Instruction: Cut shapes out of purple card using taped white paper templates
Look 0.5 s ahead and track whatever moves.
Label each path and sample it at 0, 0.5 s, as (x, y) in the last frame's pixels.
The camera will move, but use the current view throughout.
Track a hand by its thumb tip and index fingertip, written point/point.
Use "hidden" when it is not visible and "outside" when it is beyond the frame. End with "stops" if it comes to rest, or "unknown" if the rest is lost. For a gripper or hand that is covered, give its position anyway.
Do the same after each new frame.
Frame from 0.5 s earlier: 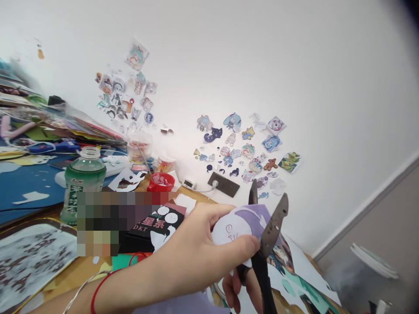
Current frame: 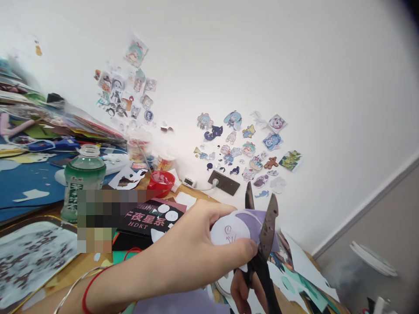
left hand: (251, 247)/(264, 262) (254, 261)/(248, 246)

